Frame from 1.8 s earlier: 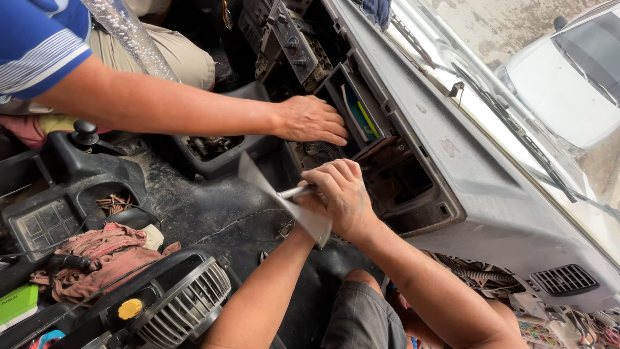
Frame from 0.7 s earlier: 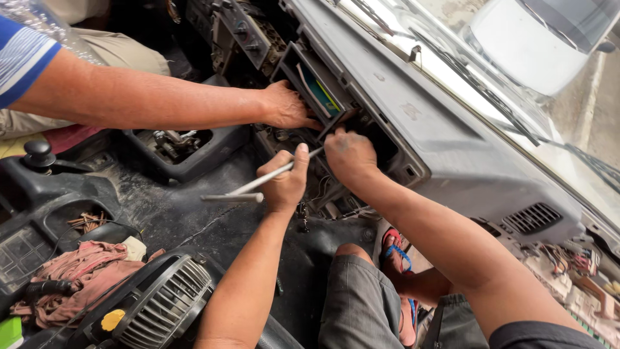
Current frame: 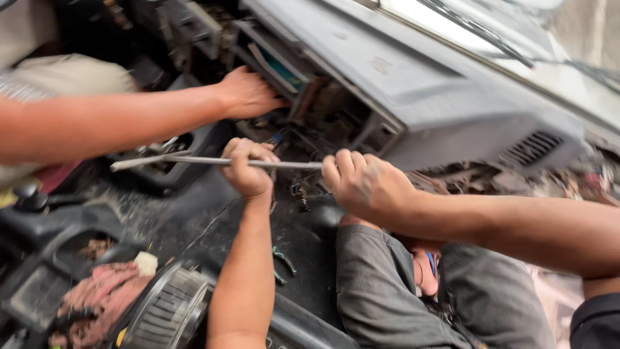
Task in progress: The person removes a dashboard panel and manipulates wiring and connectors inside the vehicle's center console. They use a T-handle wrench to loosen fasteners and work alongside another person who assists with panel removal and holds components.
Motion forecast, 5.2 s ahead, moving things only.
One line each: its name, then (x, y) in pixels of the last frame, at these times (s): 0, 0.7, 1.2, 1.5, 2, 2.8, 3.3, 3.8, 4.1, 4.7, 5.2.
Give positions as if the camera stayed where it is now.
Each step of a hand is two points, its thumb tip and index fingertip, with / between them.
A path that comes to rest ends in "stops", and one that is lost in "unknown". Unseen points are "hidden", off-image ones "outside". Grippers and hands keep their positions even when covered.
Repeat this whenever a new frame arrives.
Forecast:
metal T-handle wrench: (237, 162) (255, 176) (249, 168) (230, 175) (261, 200) (244, 178) (253, 151) (242, 154) (235, 154) (230, 168) (230, 156)
left hand: (241, 141)/(250, 156) (252, 168)/(257, 186) (264, 150)/(264, 167) (251, 149)/(257, 166) (271, 155)/(263, 175) (274, 153)/(256, 145) (261, 152)/(257, 132) (254, 151)/(262, 129) (257, 153)/(259, 130) (262, 147)/(260, 125) (239, 154)/(258, 128)
right hand: (337, 187)/(343, 164) (470, 241)/(468, 249) (477, 201)/(477, 191) (305, 264)/(295, 222) (192, 266)/(180, 220) (171, 208)/(166, 171) (159, 198)/(166, 184) (179, 195)/(208, 185) (183, 204)/(189, 189) (181, 204)/(179, 182) (212, 206)/(196, 166)

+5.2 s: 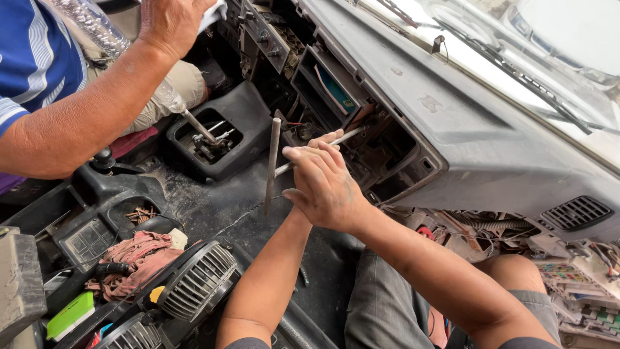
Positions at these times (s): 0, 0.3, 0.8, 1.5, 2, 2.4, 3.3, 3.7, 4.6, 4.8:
metal T-handle wrench: (308, 156) (318, 150) (292, 164) (296, 164) (295, 166) (296, 161) (319, 167) (314, 165) (313, 167) (320, 163)
left hand: (312, 156)/(332, 137) (320, 159)/(331, 133) (331, 147)/(342, 127) (335, 148)/(344, 130) (342, 154)/(343, 130) (336, 150)/(345, 133) (349, 160)/(352, 150) (339, 136)/(344, 125) (351, 156)/(357, 134) (346, 159)/(353, 134)
right hand: (288, 195)/(288, 157) (264, 191)/(278, 150) (260, 151)/(275, 164) (272, 149)/(272, 138) (260, 150)/(273, 150) (268, 155)/(278, 161) (305, 172)/(303, 158) (304, 181)/(297, 163) (284, 154)/(291, 149) (292, 160)/(292, 157)

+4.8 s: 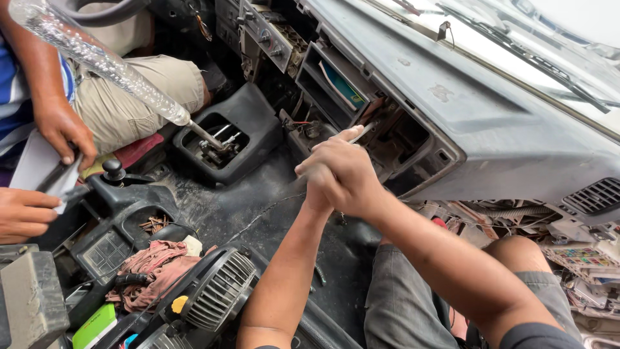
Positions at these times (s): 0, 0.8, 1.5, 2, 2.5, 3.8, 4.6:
left hand: (350, 156)/(356, 131) (354, 143)/(347, 132) (365, 148)/(359, 137) (352, 146)/(347, 131) (358, 144)/(350, 133) (353, 150)/(335, 118) (352, 149)/(339, 121)
right hand: (296, 163)/(295, 159) (375, 158)/(367, 152) (384, 132)/(371, 131) (385, 133)/(373, 128) (382, 135)/(370, 129) (367, 132)/(352, 129) (368, 129)/(352, 133)

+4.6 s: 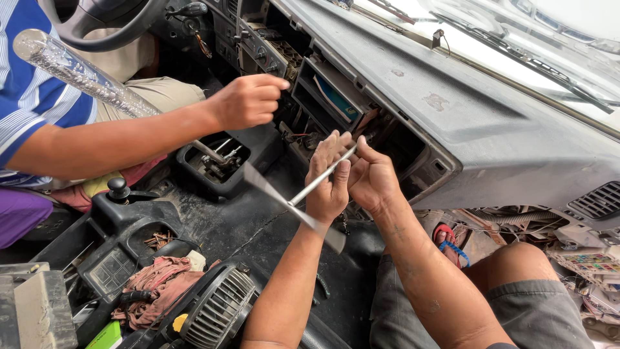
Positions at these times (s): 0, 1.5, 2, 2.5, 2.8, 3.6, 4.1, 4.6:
metal T-handle wrench: (318, 180) (293, 187) (341, 193) (351, 256) (370, 276) outside outside outside
left hand: (347, 161)/(333, 134) (300, 167)/(324, 152) (322, 169)/(353, 174) (345, 239)/(345, 234) (364, 247)/(357, 244) outside outside (582, 327)/(545, 256)
right hand: (364, 140)/(349, 144) (385, 191)/(368, 198) (577, 258)/(556, 257) (490, 302)/(486, 301) (500, 307)/(493, 304) outside outside outside

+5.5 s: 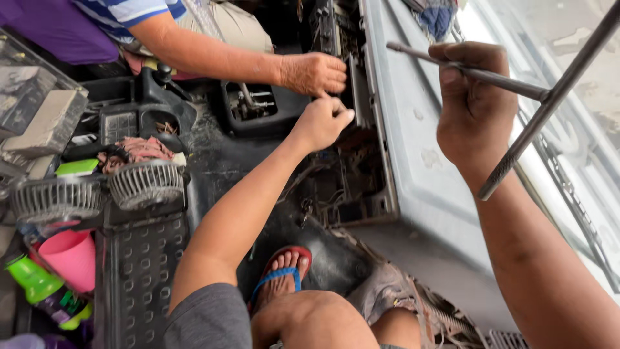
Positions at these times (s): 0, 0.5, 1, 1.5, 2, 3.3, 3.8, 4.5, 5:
metal T-handle wrench: (494, 80) outside outside outside outside outside (353, 5) (352, 23) (352, 24)
left hand: (350, 115)/(342, 121) (313, 114)/(312, 117) (307, 115)/(309, 119) (317, 105)/(319, 105) (327, 83)/(328, 78) (356, 52)/(356, 48) (357, 47)/(361, 50) (359, 61)/(360, 59) (359, 63)/(359, 59)
right hand: (447, 60)/(450, 54) outside outside outside outside outside outside (326, 3)/outside outside

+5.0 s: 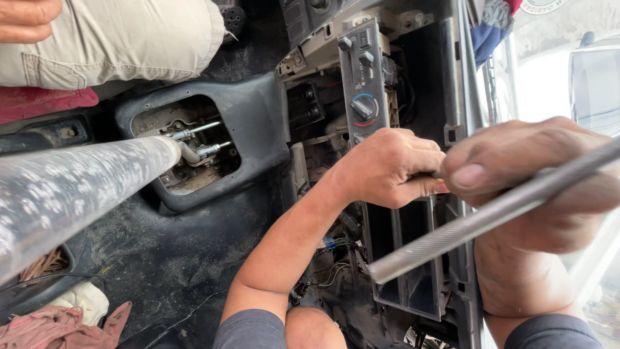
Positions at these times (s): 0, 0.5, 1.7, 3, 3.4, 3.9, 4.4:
metal T-handle wrench: (504, 199) (391, 119) (334, 134) (348, 169) (368, 185) (359, 170) (356, 174)
left hand: (441, 190)/(441, 178) (428, 150)/(424, 141) (395, 146)/(382, 130) (395, 177)/(398, 171) (407, 185)/(412, 179) (400, 170)/(403, 163) (402, 178)/(401, 167)
right hand: (571, 198)/(480, 174) (396, 144)/(376, 94) (325, 177)/(316, 121) (350, 196)/(342, 169) (363, 212)/(351, 182) (355, 197)/(345, 170) (358, 210)/(341, 175)

